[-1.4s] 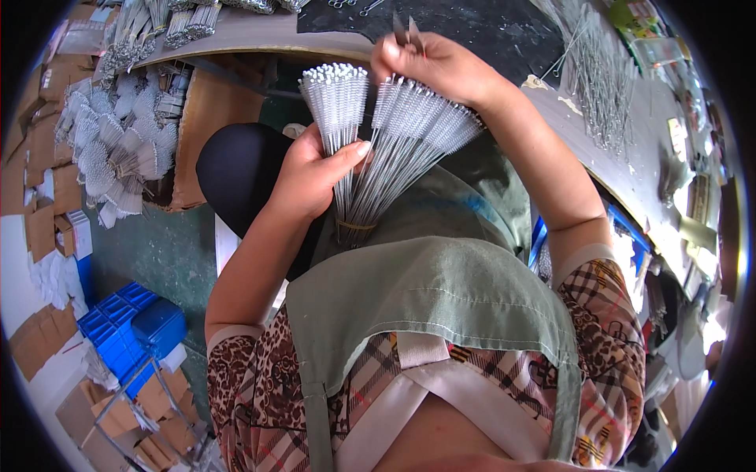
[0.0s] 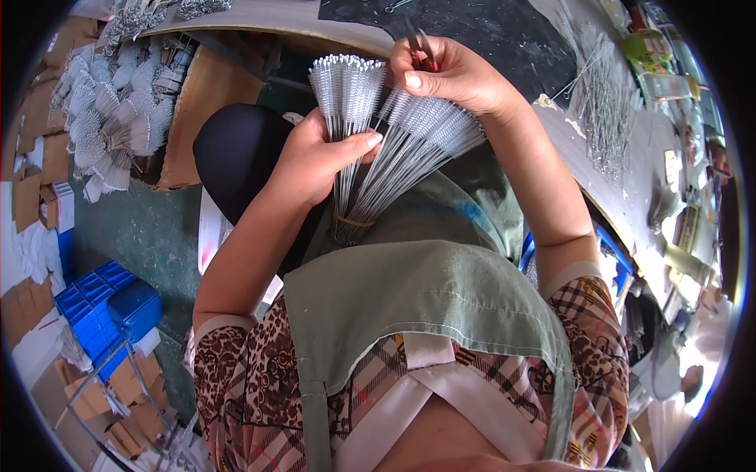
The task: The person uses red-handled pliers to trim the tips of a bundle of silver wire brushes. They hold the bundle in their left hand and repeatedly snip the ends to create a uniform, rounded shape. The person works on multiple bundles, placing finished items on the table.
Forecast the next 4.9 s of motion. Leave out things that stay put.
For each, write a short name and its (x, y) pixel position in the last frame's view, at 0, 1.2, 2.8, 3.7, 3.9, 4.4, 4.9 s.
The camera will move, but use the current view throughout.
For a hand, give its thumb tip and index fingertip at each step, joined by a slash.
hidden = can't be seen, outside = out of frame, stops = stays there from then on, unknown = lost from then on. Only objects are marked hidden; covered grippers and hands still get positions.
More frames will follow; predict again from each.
red-handled snips: (422, 52) hidden (401, 30) (366, 10) (385, 44) (406, 43) (410, 45)
bundle of silver wire brushes: (376, 139) (375, 138) (380, 143) (361, 129) (361, 133) (383, 143) (378, 142)
left hand: (373, 136)/(368, 118) (381, 135)/(381, 122) (386, 147)/(387, 131) (326, 120)/(335, 100) (329, 124)/(340, 100) (371, 134)/(373, 114) (373, 133)/(374, 115)
right hand: (402, 85)/(413, 87) (431, 83)/(447, 72) (380, 75)/(382, 60) (348, 74)/(356, 67) (358, 84)/(369, 80) (390, 90)/(399, 79) (396, 95)/(398, 77)

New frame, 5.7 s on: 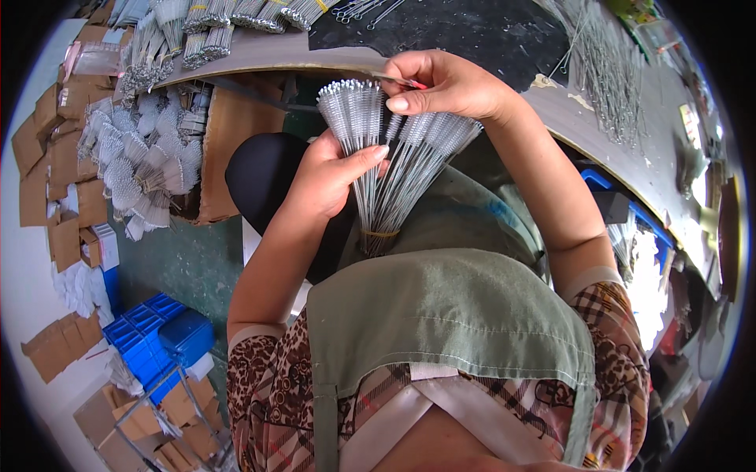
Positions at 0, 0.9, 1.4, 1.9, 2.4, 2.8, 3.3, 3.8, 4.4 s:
red-handled snips: (402, 81) (363, 38) (394, 66) (385, 65) (389, 54) (389, 58) (374, 54) (386, 68) (377, 62)
left hand: (383, 149)/(380, 127) (394, 155)/(397, 133) (385, 155)/(385, 127) (383, 147)/(384, 125) (377, 146)/(378, 128) (375, 147)/(379, 131) (371, 141)/(373, 127) (372, 142)/(374, 133) (381, 147)/(379, 136)
right hand: (389, 107)/(404, 97) (361, 69)/(371, 78) (386, 108)/(389, 93) (379, 106)/(386, 94) (387, 98)/(383, 84) (390, 88)/(388, 84) (377, 98)/(377, 84) (381, 105)/(386, 94) (380, 101)/(379, 89)

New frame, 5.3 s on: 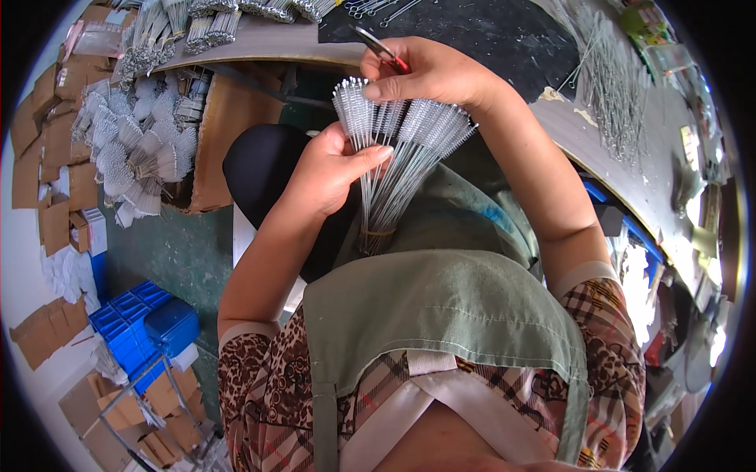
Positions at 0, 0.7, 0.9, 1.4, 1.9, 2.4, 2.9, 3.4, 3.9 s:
red-handled snips: (384, 52) (398, 64) (394, 58) (402, 58) (398, 55) (398, 54) (393, 58) (399, 62) (386, 117)
bundle of silver wire brushes: (390, 156) (391, 157) (392, 156) (394, 157) (393, 160) (392, 161) (393, 166) (391, 171) (387, 193)
left hand: (384, 147)/(384, 136) (371, 145)/(374, 136) (373, 146)/(375, 137) (376, 145)/(376, 138) (381, 145)/(376, 139) (362, 139)/(373, 134) (361, 142)/(375, 133) (364, 150)/(356, 148) (403, 142)/(425, 148)
right hand: (369, 96)/(371, 84) (382, 101)/(388, 90) (379, 101)/(383, 89) (374, 95)/(381, 86) (377, 102)/(376, 86) (373, 96)/(364, 83) (372, 106)/(365, 92) (380, 118)/(372, 98) (375, 188)/(362, 158)

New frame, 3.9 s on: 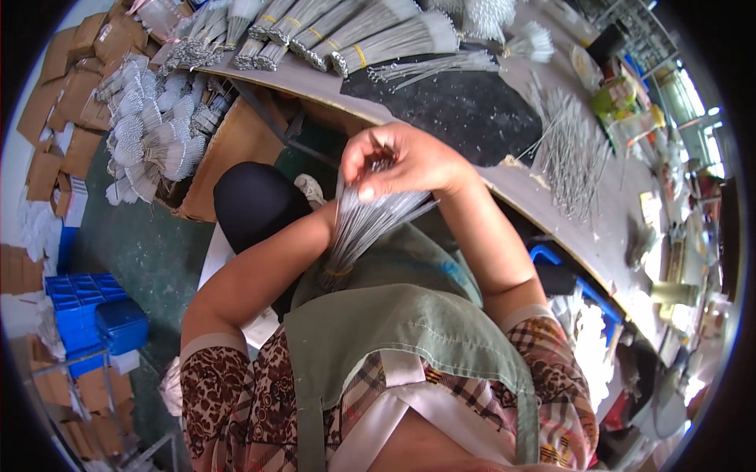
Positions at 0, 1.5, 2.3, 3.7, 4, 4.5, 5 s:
red-handled snips: (380, 151) (408, 67) (431, 67) (423, 188) (432, 184) (434, 177) (421, 231)
bundle of silver wire brushes: (366, 218) (264, 226) hidden hidden hidden hidden hidden
bundle of silver wire brushes: (393, 45) (405, 38) (425, 51) (378, 183) (375, 177) (373, 171) hidden
left hand: (386, 186)/(402, 196) (265, 252)/(269, 224) (248, 127)/(250, 112) (381, 206)/(391, 181) (377, 197)/(385, 175) (388, 184)/(393, 167) unknown
right hand: (362, 199)/(357, 178) (374, 37)/(382, 35) (403, 70)/(417, 64) (392, 218)/(404, 153) (399, 210)/(408, 159) (399, 202)/(409, 157) (427, 232)/(412, 241)

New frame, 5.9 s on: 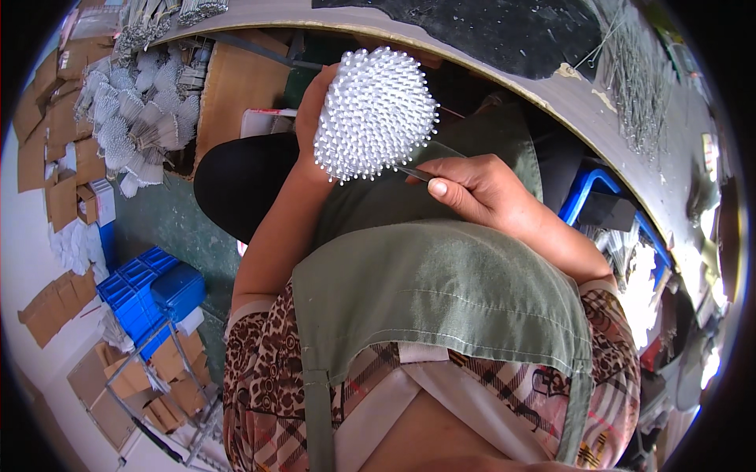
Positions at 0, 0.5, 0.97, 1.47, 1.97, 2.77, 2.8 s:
red-handled snips: (423, 176) (419, 175) (420, 160) (412, 159) (408, 157) (427, 138) (440, 121)
right hand: (432, 189)/(424, 182) (429, 187)/(423, 178) (436, 169)/(414, 175) (428, 157)/(403, 190) (425, 158)/(400, 190) (443, 145)/(408, 167) (448, 141)/(415, 151)

